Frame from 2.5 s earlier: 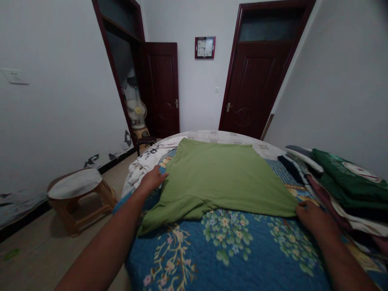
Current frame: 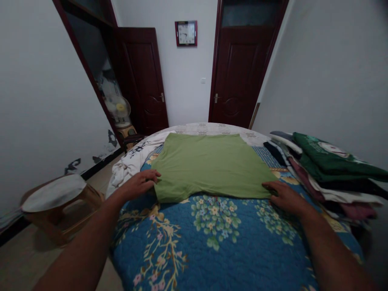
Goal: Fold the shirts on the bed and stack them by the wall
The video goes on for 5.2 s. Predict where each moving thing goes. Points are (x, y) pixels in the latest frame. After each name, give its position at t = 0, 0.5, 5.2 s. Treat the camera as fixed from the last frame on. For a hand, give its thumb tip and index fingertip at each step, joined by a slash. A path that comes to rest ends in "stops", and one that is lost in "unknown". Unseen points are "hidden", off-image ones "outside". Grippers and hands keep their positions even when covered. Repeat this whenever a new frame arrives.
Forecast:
left hand: (155, 184)/(157, 185) (156, 159)/(154, 162) (125, 187)/(131, 186)

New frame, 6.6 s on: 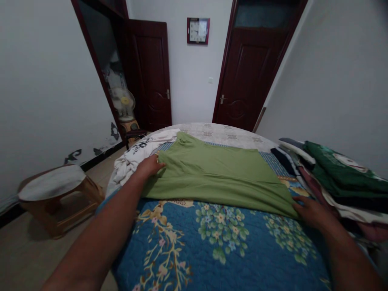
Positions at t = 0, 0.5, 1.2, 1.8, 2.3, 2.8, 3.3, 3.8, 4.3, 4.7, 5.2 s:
right hand: (294, 199)/(293, 200) (239, 173)/(236, 171) (192, 162)/(189, 154) (200, 162)/(197, 152) (202, 165)/(204, 154) (260, 183)/(260, 183) (279, 186)/(275, 185) (284, 189)/(283, 189) (229, 184)/(230, 173) (228, 190)/(231, 177) (286, 194)/(288, 186)

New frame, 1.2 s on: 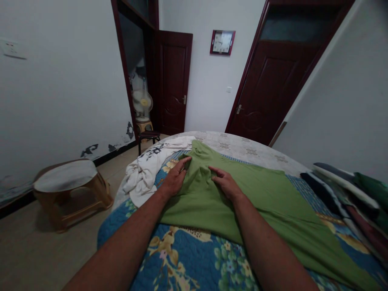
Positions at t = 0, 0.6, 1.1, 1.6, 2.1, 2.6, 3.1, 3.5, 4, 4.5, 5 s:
light green T-shirt: (238, 194) (238, 197) (240, 200) (230, 194) (231, 192) (231, 193) (233, 193) (232, 191) (231, 191) (231, 193) (230, 196)
left hand: (184, 171)/(191, 160) (179, 176)/(183, 167) (191, 179)/(194, 174) (207, 197)/(208, 185) (211, 185)/(221, 179) (219, 181)/(220, 179) (225, 205)/(222, 189) (221, 203)/(217, 186) (193, 188)/(187, 176) (191, 186)/(180, 175) (201, 187)/(195, 174)
right hand: (211, 179)/(208, 168) (218, 178)/(215, 166) (222, 184)/(224, 170) (295, 220)/(293, 218) (322, 228)/(315, 225) (328, 233)/(325, 233) (257, 216)/(256, 200) (256, 224)/(258, 206) (336, 245)/(335, 232) (315, 239)/(308, 220) (283, 216)/(283, 205)

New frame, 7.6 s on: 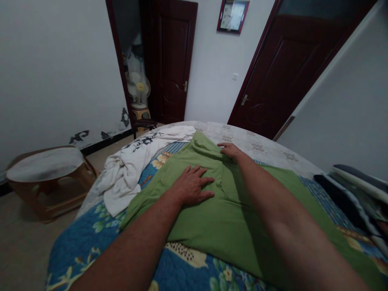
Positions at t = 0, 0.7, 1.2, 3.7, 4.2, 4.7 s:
light green T-shirt: (233, 206) (232, 203) (237, 212) (244, 216) (246, 215) (239, 218)
left hand: (214, 196)/(214, 181) (211, 188)/(209, 172) (192, 152)/(194, 154) (179, 184)/(179, 174) (161, 184)/(163, 174) (164, 202)/(164, 194)
right hand: (220, 152)/(217, 146) (218, 148)/(216, 140) (207, 188)/(197, 187) (324, 212)/(317, 207) (337, 225)/(328, 218) (343, 235)/(331, 224)

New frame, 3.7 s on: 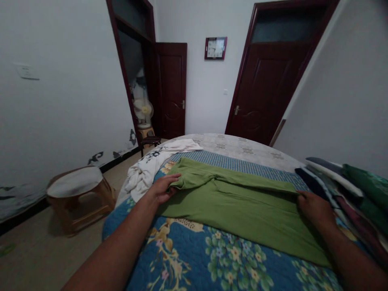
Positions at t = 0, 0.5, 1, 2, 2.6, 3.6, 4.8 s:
light green T-shirt: (233, 202) (233, 200) (228, 203) (232, 203) (229, 203) (231, 207) (222, 201)
left hand: (181, 179)/(181, 174) (169, 181)/(170, 174) (172, 191)/(171, 188) (181, 166)/(178, 158) (192, 186)/(193, 178) (182, 178)/(179, 182) (183, 165)/(182, 160)
right hand: (299, 196)/(297, 193) (308, 204)/(305, 201) (313, 211)/(306, 205) (313, 215)/(308, 209) (312, 215)/(305, 208) (313, 217)/(305, 210) (318, 214)/(309, 209)

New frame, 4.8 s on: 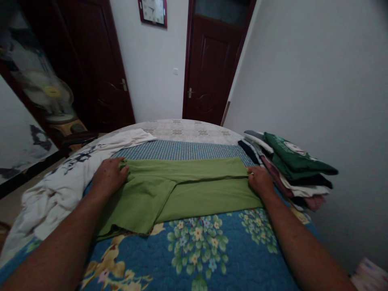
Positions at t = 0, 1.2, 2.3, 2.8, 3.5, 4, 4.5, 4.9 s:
light green T-shirt: (182, 191) (174, 189) (182, 194) (179, 191) (188, 192) (189, 191) (189, 192) (192, 193)
left hand: (128, 165)/(127, 160) (167, 191)/(165, 174) (171, 195)/(168, 176) (170, 192)/(167, 175) (174, 176)/(169, 168) (151, 167)/(146, 159) (134, 169)/(130, 160) (102, 232)/(102, 210)
right hand: (252, 174)/(247, 173) (219, 165)/(226, 160) (177, 175)/(177, 166) (212, 165)/(217, 159) (225, 168)/(224, 162) (224, 169)/(224, 163) (229, 165)/(234, 161) (233, 164)/(237, 162)

